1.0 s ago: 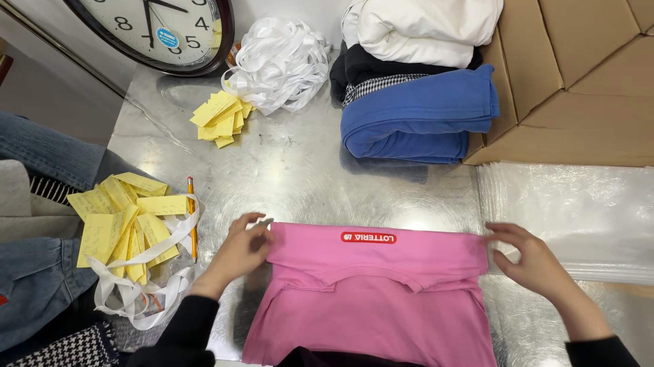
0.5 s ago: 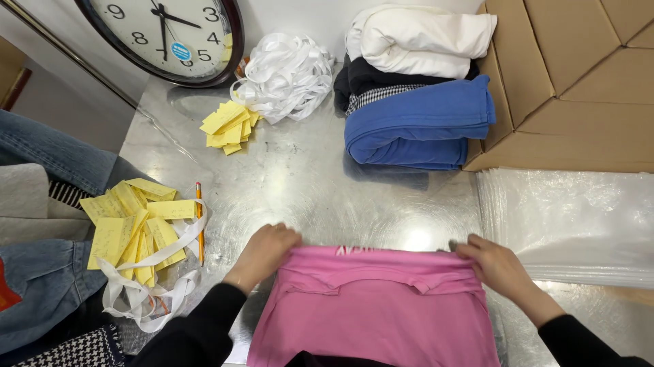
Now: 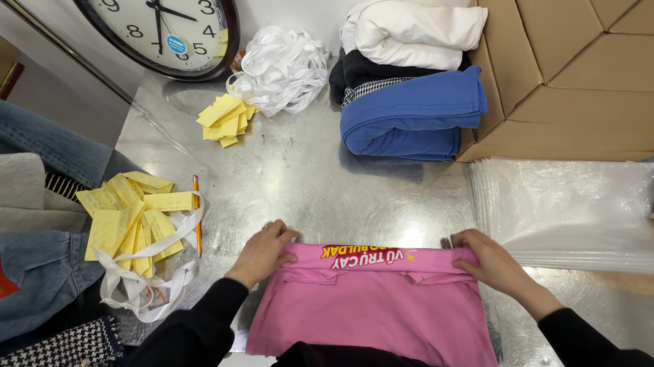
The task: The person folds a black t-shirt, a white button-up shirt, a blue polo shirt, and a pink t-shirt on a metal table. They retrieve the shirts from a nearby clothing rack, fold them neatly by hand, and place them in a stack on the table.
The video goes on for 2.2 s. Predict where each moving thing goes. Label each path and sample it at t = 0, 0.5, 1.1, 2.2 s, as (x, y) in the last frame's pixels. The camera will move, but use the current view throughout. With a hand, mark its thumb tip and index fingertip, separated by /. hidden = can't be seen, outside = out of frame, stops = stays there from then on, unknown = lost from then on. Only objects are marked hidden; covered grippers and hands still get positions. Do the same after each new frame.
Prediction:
pink t-shirt: (373, 296) (373, 316) (369, 314) (361, 326)
left hand: (294, 258)/(297, 237) (279, 296)/(284, 289) (283, 284)/(283, 272) (260, 303)/(277, 277)
right hand: (455, 263)/(455, 247) (462, 299)/(460, 294) (464, 286)/(459, 272) (454, 310)/(455, 305)

